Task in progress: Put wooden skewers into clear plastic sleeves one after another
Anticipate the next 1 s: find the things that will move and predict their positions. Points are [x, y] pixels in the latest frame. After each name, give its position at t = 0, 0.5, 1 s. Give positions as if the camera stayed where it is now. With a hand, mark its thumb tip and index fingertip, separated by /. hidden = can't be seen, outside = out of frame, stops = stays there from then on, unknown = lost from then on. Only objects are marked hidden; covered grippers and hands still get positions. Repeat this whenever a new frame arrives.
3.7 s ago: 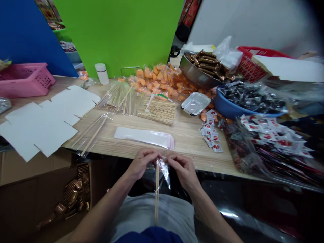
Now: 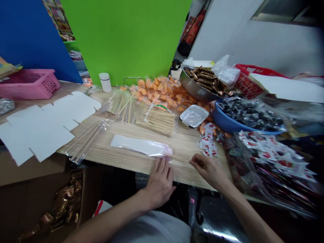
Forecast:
pair of wooden skewers: [181, 160] [162, 152] [149, 148]
left hand: [176, 188]/[173, 168] [176, 189]/[174, 169] [132, 147]/[132, 149]
right hand: [190, 161]/[193, 166] [171, 154]/[170, 155] [160, 152]/[160, 155]

